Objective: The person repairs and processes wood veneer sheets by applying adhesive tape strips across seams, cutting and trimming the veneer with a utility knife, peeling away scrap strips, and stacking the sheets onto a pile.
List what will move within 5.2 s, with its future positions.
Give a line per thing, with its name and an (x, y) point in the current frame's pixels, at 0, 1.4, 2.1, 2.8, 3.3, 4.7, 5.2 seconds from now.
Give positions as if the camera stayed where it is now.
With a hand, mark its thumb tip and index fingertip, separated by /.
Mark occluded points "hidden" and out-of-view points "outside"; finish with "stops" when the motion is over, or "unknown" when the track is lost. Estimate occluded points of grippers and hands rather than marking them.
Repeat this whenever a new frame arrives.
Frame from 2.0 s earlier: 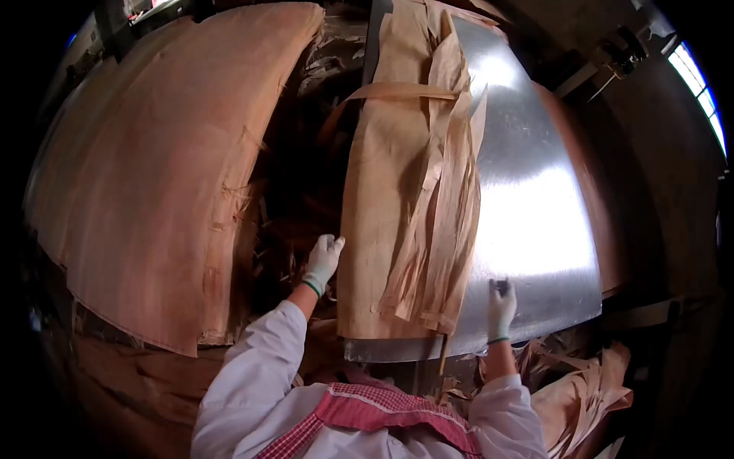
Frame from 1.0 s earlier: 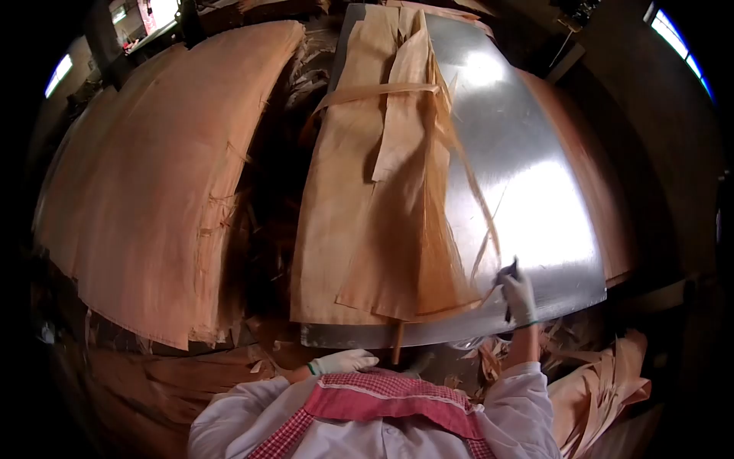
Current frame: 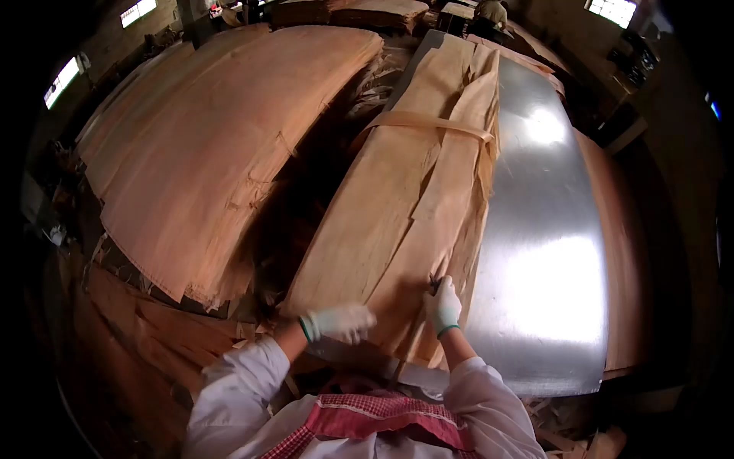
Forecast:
dark utility knife: (436, 283) (450, 259) (508, 294) (494, 300) (453, 283) (549, 313) (550, 324)
large split pale veneer sheet: (415, 204) (430, 156) (434, 221) (438, 240) (435, 227) (476, 224) (488, 217)
curled veneer band: (424, 120) (560, 184) hidden hidden hidden hidden hidden
left hand: (374, 318)/(367, 328) (489, 190)/(497, 183) (396, 316)/(375, 289) (398, 328)/(393, 325) (430, 370)/(422, 357) (322, 324)/(326, 326) (327, 321)/(321, 314)
right hand: (429, 289)/(442, 285) (447, 261)/(453, 259) (499, 296)/(517, 282) (482, 304)/(484, 306) (443, 285)/(447, 284) (545, 312)/(543, 312) (547, 325)/(551, 328)

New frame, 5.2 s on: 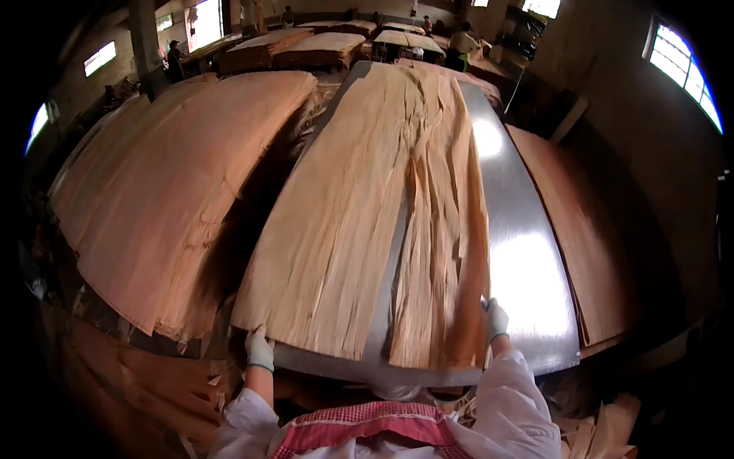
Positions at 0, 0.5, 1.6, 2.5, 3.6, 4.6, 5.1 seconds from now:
dark utility knife: (485, 304) (484, 310) (473, 298) (441, 284) (519, 321) (503, 318) (562, 285)
large split pale veneer sheet: (384, 212) (380, 211) (365, 238) (354, 224) (377, 247) (391, 241) (391, 241)
long tapered veneer strip: hidden hidden hidden (391, 253) (418, 271) (432, 256) (525, 226)
thin veneer sliver: hidden hidden hidden (420, 308) (531, 294) hidden hidden
left hand: (261, 325)/(258, 322) (269, 347)/(269, 343) (240, 340)/(238, 340) (289, 324)/(287, 318) (396, 341)/(384, 319) (419, 316)/(425, 295) (438, 398)/(436, 399)
right hand: (482, 305)/(489, 308) (483, 312)/(489, 313) (459, 301)/(468, 298) (432, 271)/(430, 272) (521, 301)/(519, 305) (489, 307)/(491, 298) (558, 286)/(555, 286)

